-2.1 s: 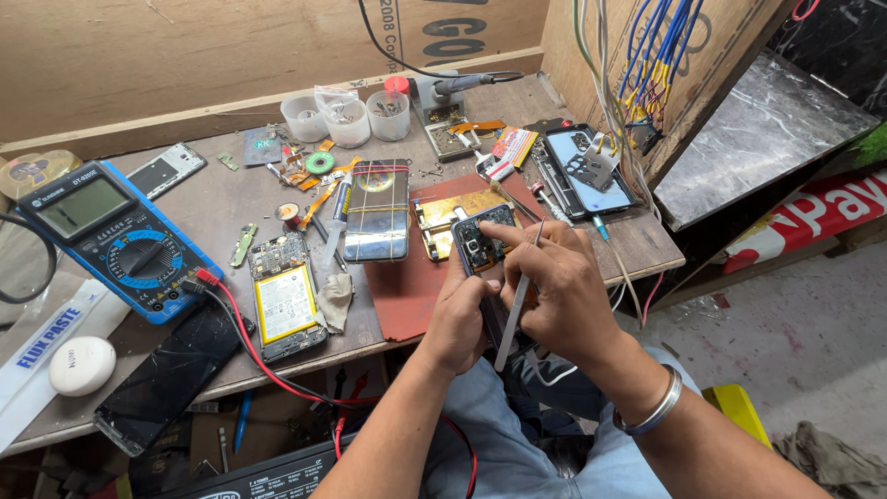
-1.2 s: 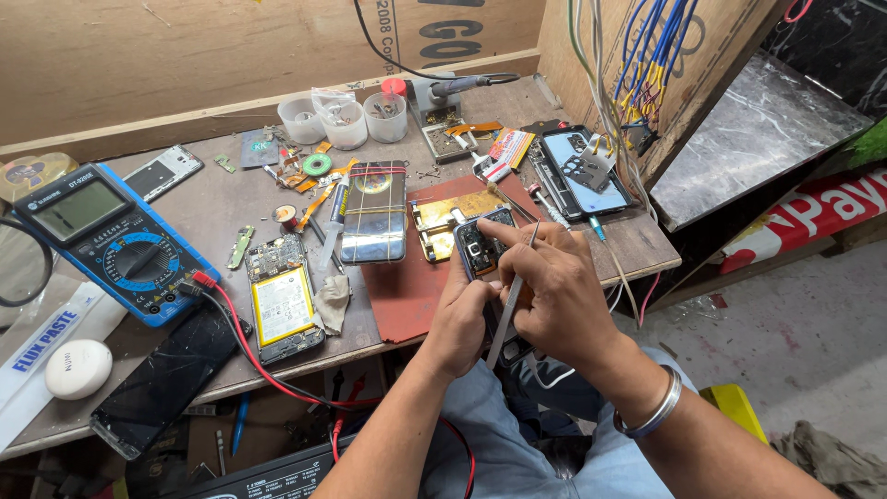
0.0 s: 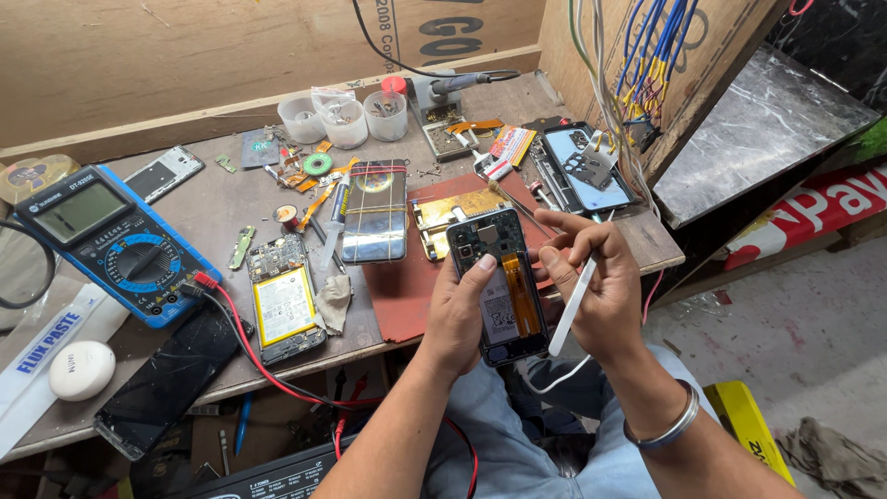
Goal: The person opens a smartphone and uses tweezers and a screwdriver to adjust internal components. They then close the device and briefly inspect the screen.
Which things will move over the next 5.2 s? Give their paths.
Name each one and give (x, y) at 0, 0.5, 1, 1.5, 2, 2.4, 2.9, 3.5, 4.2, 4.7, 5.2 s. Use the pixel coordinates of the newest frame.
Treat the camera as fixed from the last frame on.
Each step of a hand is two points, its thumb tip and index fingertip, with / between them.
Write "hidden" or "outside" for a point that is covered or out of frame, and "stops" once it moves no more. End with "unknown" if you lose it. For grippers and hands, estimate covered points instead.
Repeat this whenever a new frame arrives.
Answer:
opened smartphone with exposed battery: (499, 287) (508, 295) (509, 297) stops
metal tweezers: (578, 291) (572, 265) (571, 266) (562, 262) (566, 265) (564, 269) (560, 273) (564, 269) (567, 265) (566, 267) (573, 275)
left hand: (488, 260)/(507, 237) (503, 269)/(508, 244) (503, 271)/(511, 239) (507, 273)/(516, 241) (506, 269)/(511, 240) (513, 286)/(509, 239) (494, 276)/(504, 236) (493, 274)/(498, 233) (500, 283)/(500, 235) (503, 274)/(503, 238) (505, 273)/(507, 237)
right hand: (550, 255)/(572, 256) (529, 237)/(552, 237) (528, 241)/(557, 239) (515, 244)/(551, 232) (516, 242)/(555, 238) (514, 242)/(553, 239) (513, 243)/(550, 242) (512, 245)/(551, 241) (516, 246)/(550, 238) (517, 249)/(551, 240) (515, 244)/(557, 245)

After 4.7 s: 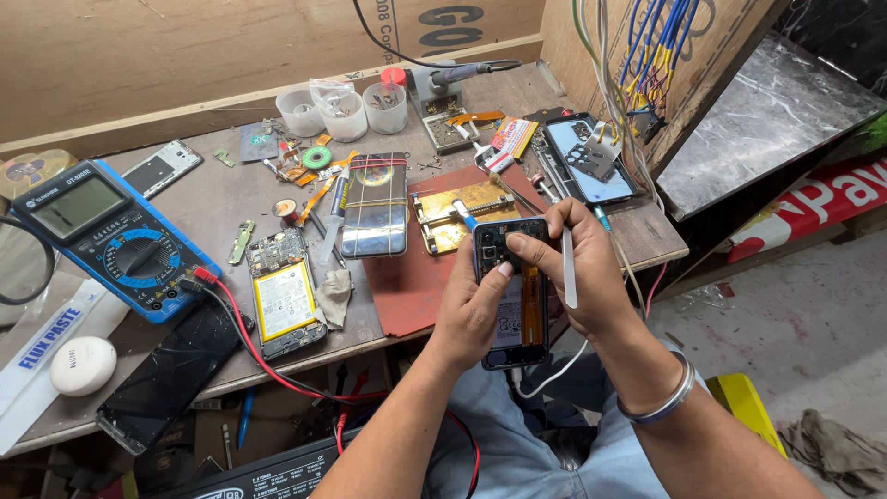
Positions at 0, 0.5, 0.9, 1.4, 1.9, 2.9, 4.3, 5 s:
metal tweezers: (568, 261) (575, 268) (571, 256) (569, 260) (572, 255) (590, 257) (584, 256) (581, 258)
right hand: (519, 242)/(553, 234) (516, 237)/(559, 238) (520, 236)/(555, 228) (520, 232)/(556, 227) (526, 219)/(553, 226) (535, 232)/(560, 234) (530, 237)/(562, 229) (523, 239)/(560, 229)

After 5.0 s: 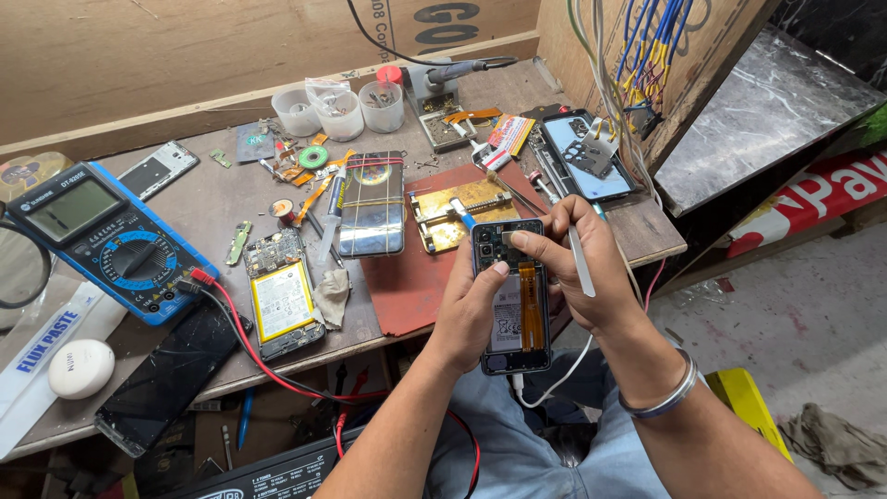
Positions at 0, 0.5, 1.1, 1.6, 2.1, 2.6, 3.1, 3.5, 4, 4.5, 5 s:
metal tweezers: (579, 255) (587, 254) (592, 260) (575, 255) (568, 253) (564, 258) (559, 253) (556, 253) (563, 241) (569, 239) (569, 237)
left hand: (502, 266)/(505, 229) (493, 260)/(504, 228) (499, 261)/(503, 226) (503, 261)/(507, 234) (510, 266)/(511, 246) (503, 260)/(504, 241) (497, 258)/(498, 238) (492, 259)/(495, 244) (488, 260)/(492, 247) (486, 254)/(490, 238) (489, 263)/(491, 233)
right hand: (521, 236)/(558, 226) (532, 227)/(561, 226) (531, 230)/(566, 226) (525, 235)/(558, 231) (515, 240)/(549, 227) (508, 230)/(549, 229) (502, 230)/(539, 227) (501, 242)/(537, 229) (507, 229)/(531, 226) (506, 225)/(537, 219) (508, 223)/(538, 217)

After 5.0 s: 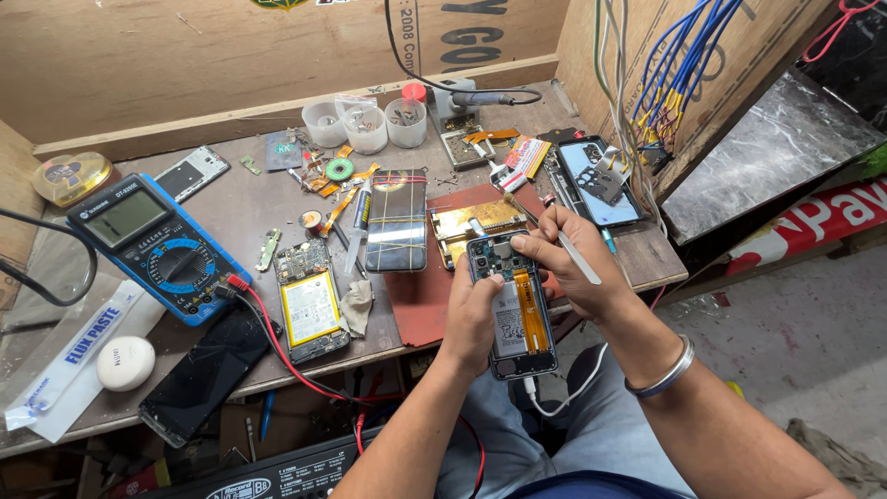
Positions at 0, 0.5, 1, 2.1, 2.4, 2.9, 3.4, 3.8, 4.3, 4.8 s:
opened smartphone with exposed battery: (511, 305) (512, 303) (515, 298) (516, 297) (512, 293) (510, 293) (510, 293) (501, 289) (505, 289) (517, 294)
metal tweezers: (577, 255) (581, 255) (586, 257) (585, 256) (601, 268) (617, 289) (605, 279) (678, 250) (618, 208) (550, 212)
left hand: (499, 276)/(502, 247) (500, 277)/(501, 244) (499, 279)/(504, 253) (503, 275)/(506, 249) (500, 269)/(505, 247) (498, 269)/(502, 246) (503, 272)/(503, 244) (482, 264)/(491, 235) (481, 257)/(497, 238) (504, 264)/(514, 242)
right hand: (519, 238)/(548, 235) (523, 237)/(551, 234) (527, 233)/(557, 233) (530, 236)/(555, 233) (554, 244)/(572, 245) (574, 257)/(603, 263) (565, 237)/(580, 243) (621, 226)/(584, 245) (588, 228)/(593, 259) (552, 232)/(564, 205)

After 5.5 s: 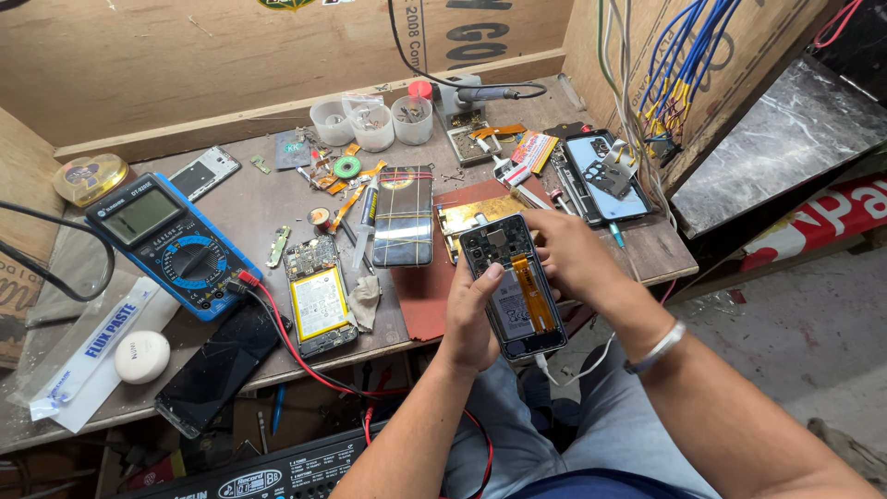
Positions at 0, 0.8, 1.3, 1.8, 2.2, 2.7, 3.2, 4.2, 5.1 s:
small blue-handled brush: (482, 220) (599, 201) (574, 235) (577, 234) (572, 236) (566, 230) (567, 223) (570, 214) (576, 220)
right hand: (537, 256)/(521, 235) (622, 204)/(621, 192) (586, 246)/(590, 231) (588, 243)/(594, 229) (581, 245)/(585, 233) (578, 235)/(583, 223) (578, 227)/(585, 213) (583, 221)/(593, 206) (587, 223)/(597, 209)

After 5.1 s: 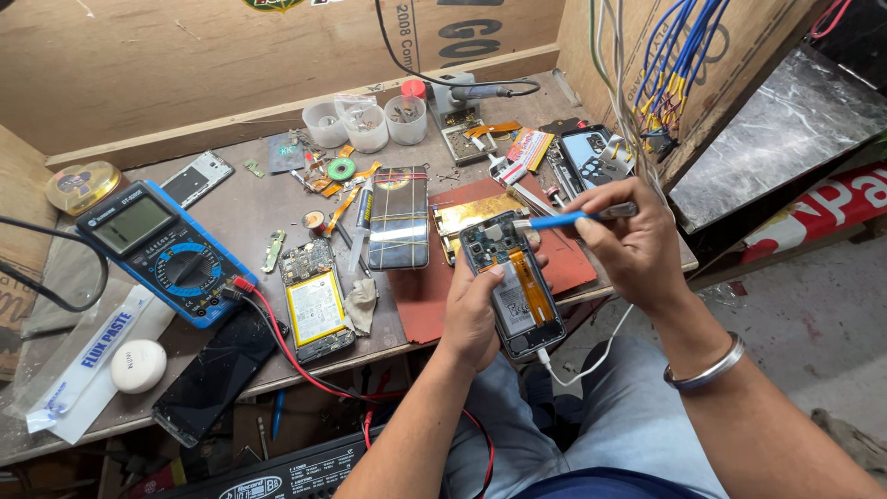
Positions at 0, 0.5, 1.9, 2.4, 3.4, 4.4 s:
small blue-handled brush: (572, 218) (569, 215) (563, 212) (558, 223) (559, 239) (556, 240)
right hand: (585, 219)/(594, 205) (581, 223)/(592, 207) (576, 225)/(585, 208) (569, 235)/(577, 220) (568, 242)/(581, 224) (568, 249)/(580, 235)

